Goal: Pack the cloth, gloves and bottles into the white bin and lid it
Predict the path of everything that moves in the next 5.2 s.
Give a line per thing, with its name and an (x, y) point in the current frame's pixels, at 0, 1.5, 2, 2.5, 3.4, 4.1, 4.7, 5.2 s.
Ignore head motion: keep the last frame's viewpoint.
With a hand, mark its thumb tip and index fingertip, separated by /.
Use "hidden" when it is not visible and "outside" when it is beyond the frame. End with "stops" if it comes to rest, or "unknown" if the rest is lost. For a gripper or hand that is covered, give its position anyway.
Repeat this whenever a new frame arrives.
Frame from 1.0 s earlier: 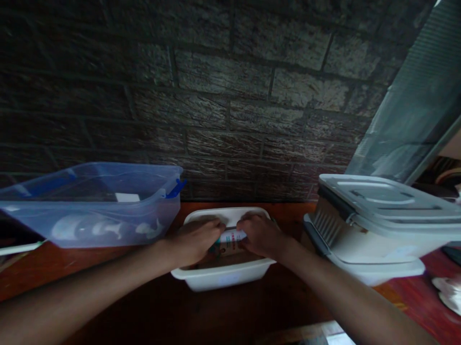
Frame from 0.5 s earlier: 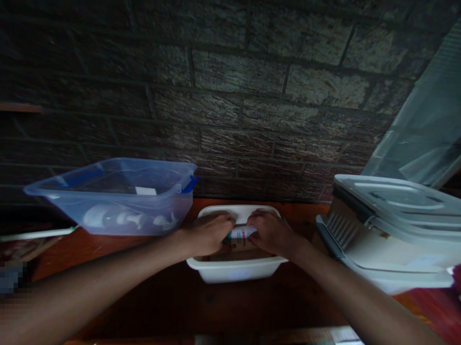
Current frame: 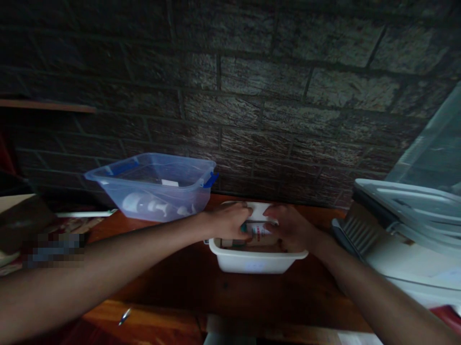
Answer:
white spray trigger head with tube: (184, 211) (184, 211) (184, 211) (202, 195) (244, 157) (232, 167) (241, 167) (275, 158)
left hand: (251, 236)/(250, 221) (174, 186)/(175, 183) (181, 190)/(182, 188) (158, 168)/(161, 169) (159, 151)/(165, 143) (17, 304)/outside (92, 195)/(86, 196) (266, 154)/(267, 154)
right hand: (267, 223)/(265, 218) (175, 192)/(179, 189) (172, 194)/(177, 190) unknown

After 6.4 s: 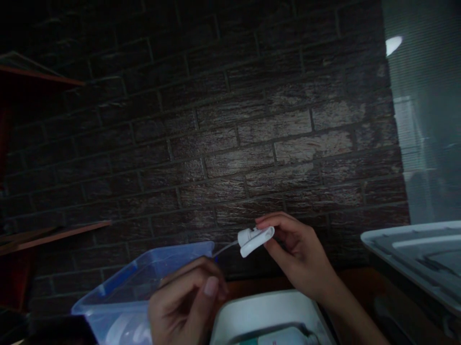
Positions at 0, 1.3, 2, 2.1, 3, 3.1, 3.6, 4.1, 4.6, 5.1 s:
white spray trigger head with tube: (254, 239) (252, 256) (251, 258) (251, 258) (252, 248) (253, 247) (251, 243) (244, 246) (251, 243) (248, 241)
left hand: (223, 271)/(226, 297) (249, 287)/(241, 244) (249, 283)/(246, 248) (248, 284)/(245, 248) (254, 282)/(245, 239) (255, 282)/(244, 237) (251, 275)/(238, 230) (238, 264)/(243, 239) (248, 264)/(248, 237) (242, 259)/(243, 237)
right hand: (264, 240)/(257, 230) (269, 262)/(251, 238) (265, 257)/(247, 238) (264, 257)/(247, 238) (268, 250)/(252, 226) (266, 246)/(251, 225) (257, 250)/(248, 224) (253, 244)/(247, 231) (254, 240)/(247, 225) (253, 244)/(247, 232)

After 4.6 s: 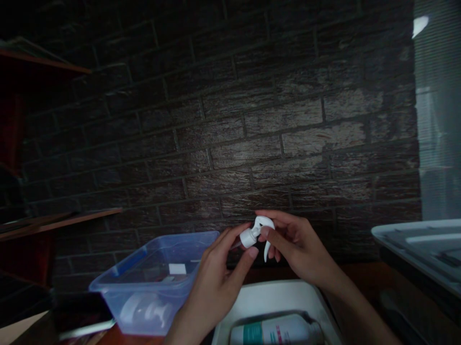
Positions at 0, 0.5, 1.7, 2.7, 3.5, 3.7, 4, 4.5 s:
left hand: (254, 252)/(254, 226) (248, 248)/(249, 226) (244, 243)/(247, 227) (256, 249)/(253, 230) (255, 249)/(253, 233) (255, 249)/(253, 234) (255, 249)/(252, 235) (253, 245)/(250, 228)
right hand: (261, 229)/(254, 215) (260, 233)/(254, 222) (259, 236)/(254, 222) (258, 248)/(255, 236) (257, 245)/(256, 241) stops

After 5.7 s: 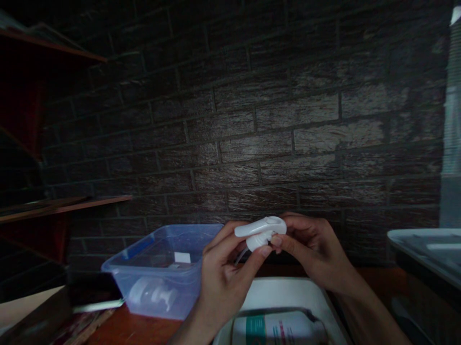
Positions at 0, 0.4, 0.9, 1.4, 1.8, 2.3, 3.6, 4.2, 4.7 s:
white spray trigger head with tube: (262, 231) (262, 231) (263, 232) (261, 229) (261, 231) (262, 230) (271, 227) (274, 235) (256, 233)
left hand: (267, 250)/(268, 230) (266, 250)/(267, 229) (268, 249)/(269, 229) (264, 248)/(265, 227) (266, 250)/(268, 228) (266, 250)/(268, 228) (255, 240)/(257, 227) (263, 246)/(260, 230) (258, 240)/(254, 219)
right hand: (270, 246)/(272, 246) (271, 243)/(271, 246) (271, 243)/(272, 246) (267, 248)/(269, 244) (269, 241)/(267, 242) (269, 240)/(267, 241) (280, 223)/(270, 202) (290, 235)/(278, 212) (278, 231)/(269, 213)

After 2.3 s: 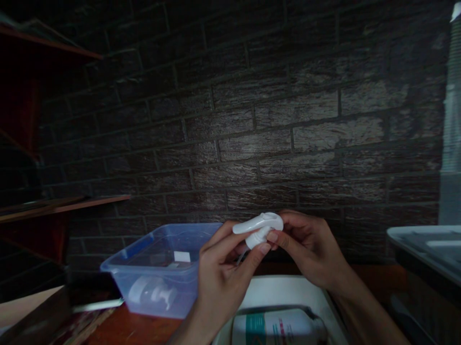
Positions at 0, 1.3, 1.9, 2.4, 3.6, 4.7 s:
white spray trigger head with tube: (261, 228) (271, 225) (273, 233) (255, 231) (279, 200) (318, 198)
left hand: (265, 248)/(267, 226) (254, 238)/(256, 225) (262, 245)/(259, 228) (258, 238)/(253, 217) (263, 232)/(273, 224) (272, 256)/(279, 260)
right hand: (268, 238)/(267, 240) (279, 220)/(269, 200) (289, 233)/(277, 210) (277, 229)/(268, 210) (277, 216)/(267, 210) (299, 208)/(328, 175)

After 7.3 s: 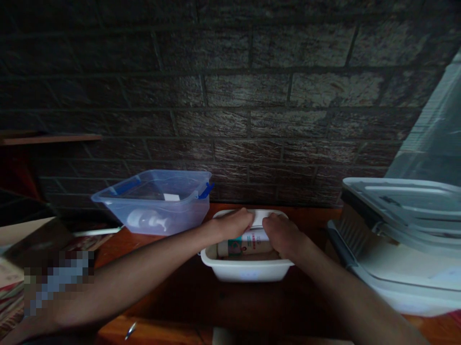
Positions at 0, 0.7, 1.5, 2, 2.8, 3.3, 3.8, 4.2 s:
small clear pump bottle: (143, 219) (143, 219) (143, 219) (143, 219) (143, 219) (137, 219) (166, 162) (217, 155)
left hand: (247, 229)/(248, 233) (251, 226)/(249, 233) (235, 206)/(235, 213) (169, 181)/(178, 184) (161, 193)/(161, 191) (162, 194)/(163, 193) (173, 174)/(184, 156) (225, 159)/(225, 149)
right hand: (272, 228)/(267, 230) (268, 230)/(266, 233) (242, 201)/(245, 203) (194, 184)/(194, 185) (159, 221)/(164, 220) (154, 214)/(160, 212) (167, 134)/(172, 135) (221, 118)/(223, 117)

